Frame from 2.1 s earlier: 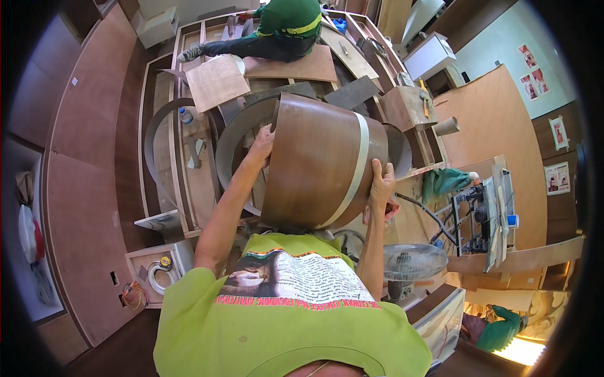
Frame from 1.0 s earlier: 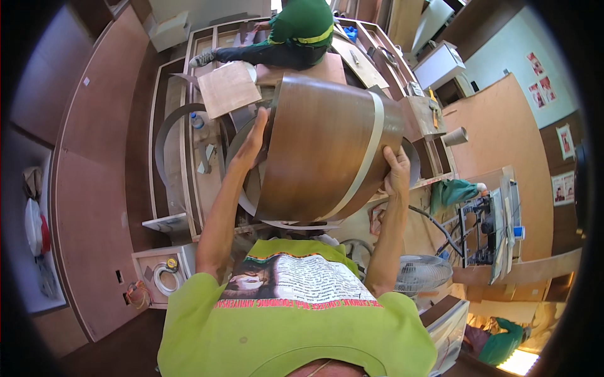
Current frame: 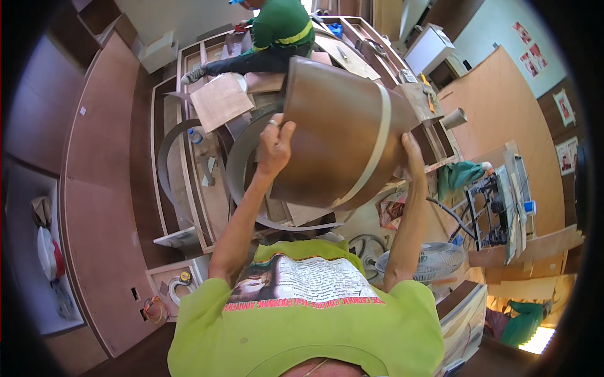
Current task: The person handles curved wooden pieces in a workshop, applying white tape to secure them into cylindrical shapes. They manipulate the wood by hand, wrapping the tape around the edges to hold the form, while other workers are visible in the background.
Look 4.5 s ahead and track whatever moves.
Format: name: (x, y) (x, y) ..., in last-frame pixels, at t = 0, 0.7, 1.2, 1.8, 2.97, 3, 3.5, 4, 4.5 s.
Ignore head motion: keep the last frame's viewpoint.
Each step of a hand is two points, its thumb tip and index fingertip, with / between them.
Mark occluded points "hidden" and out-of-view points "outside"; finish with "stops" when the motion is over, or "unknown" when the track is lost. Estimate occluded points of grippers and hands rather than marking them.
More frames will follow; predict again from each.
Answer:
taped brown laminate roll: (342, 134) (329, 137) (331, 137) (346, 123) (425, 137) (425, 137) (397, 143) (393, 149) (397, 152)
left hand: (290, 122)/(291, 125) (269, 118)/(277, 112) (295, 106)/(296, 100) (308, 114)/(310, 106) (347, 137)/(340, 136) (343, 143)/(336, 143) (302, 181)/(297, 182) (309, 212)/(304, 213) (301, 228)/(294, 229)
right hand: (403, 135)/(396, 128) (393, 141)/(394, 130) (398, 131)/(389, 124) (409, 127)/(411, 119) (428, 147)/(429, 137) (426, 150)/(426, 139) (398, 159)/(392, 151) (395, 168)/(390, 160) (387, 177)/(390, 174)

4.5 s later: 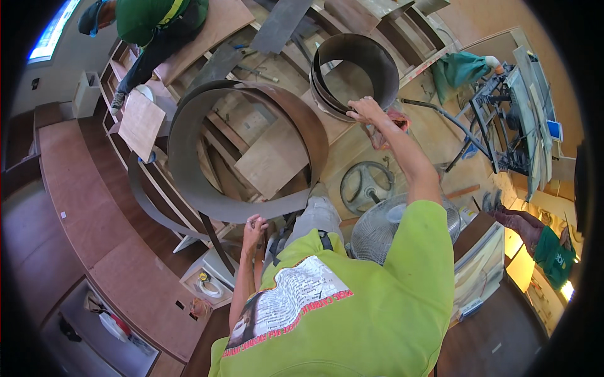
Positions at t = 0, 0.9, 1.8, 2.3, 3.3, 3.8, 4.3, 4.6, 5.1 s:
long grey-backed laminate strip: (200, 102) (182, 135) (174, 126) (170, 114) (159, 136) (150, 126) (130, 116) (120, 116) (138, 114)
left hand: (260, 218)/(259, 216) (274, 221)/(269, 223) (274, 218)/(272, 214) (264, 221)/(265, 217) (254, 240)/(256, 231) (257, 244)/(259, 231) (260, 253)/(260, 241) (258, 256)/(259, 244) (281, 265)/(283, 252)
right hand: (348, 116)/(352, 108) (315, 150)/(322, 133) (324, 152)/(322, 136) (318, 153)/(320, 136) (285, 131)/(284, 116) (203, 95)/(192, 84) (127, 107)/(129, 101) (101, 118)/(105, 110) (111, 97)/(116, 87)

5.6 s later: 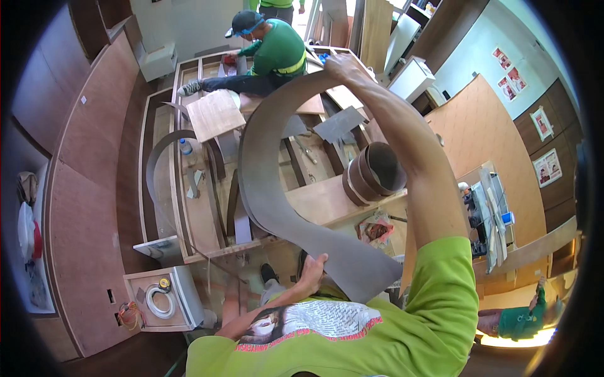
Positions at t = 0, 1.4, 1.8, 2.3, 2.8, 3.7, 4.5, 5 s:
long grey-backed laminate strip: (300, 88) (329, 124) (329, 125) (328, 120) (318, 117) (326, 126) (332, 125) (301, 185)
left hand: (327, 255)/(327, 251) (335, 280)/(340, 278) (322, 274)/(328, 276) (303, 260)/(300, 268) (288, 252)/(279, 248) (327, 302)/(333, 293) (328, 285)/(327, 283) (314, 292)/(317, 289)
right hand: (331, 68)/(333, 68) (367, 100)/(368, 100) (363, 109)/(365, 111) (363, 110)/(365, 112) (354, 116)/(354, 115) (351, 130)/(353, 130) (346, 130)/(348, 127) (345, 134)/(345, 131)

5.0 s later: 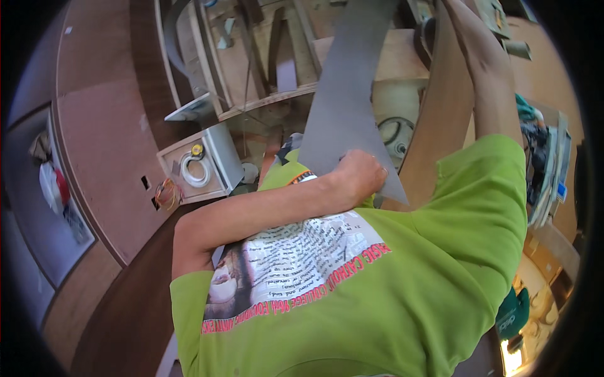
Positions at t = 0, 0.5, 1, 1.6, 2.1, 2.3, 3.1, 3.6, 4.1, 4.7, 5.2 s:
long grey-backed laminate strip: (363, 28) outside outside outside outside outside outside outside outside (441, 14) (388, 25)
left hand: (364, 178)/(367, 173) (346, 159)/(357, 154) (307, 140)/(335, 131) (316, 86)/(350, 83) (339, 26)/(369, 37) (332, 19)/(367, 36) (296, 58)/(333, 63) (277, 33)/(321, 34) (69, 31)/outside unknown
right hand: outside outside outside outside outside outside (441, 76)/(435, 73) (478, 31)/(467, 22) unknown

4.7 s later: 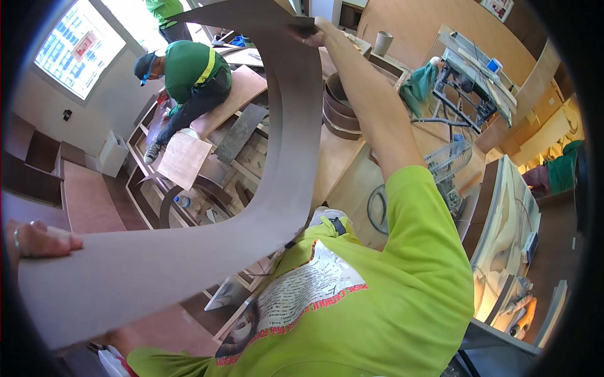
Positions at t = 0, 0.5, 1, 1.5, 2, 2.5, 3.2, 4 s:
long grey-backed laminate strip: (297, 132) (306, 144) (334, 114) (337, 102) (333, 81) (321, 68) (308, 67) (312, 80)
right hand: (303, 20)/(294, 22) (309, 64)/(303, 64) (301, 52)/(295, 54) (306, 63)/(301, 65) (314, 60)/(309, 61) (339, 49)/(331, 52) (340, 48)/(332, 53) (330, 145)/(329, 150)

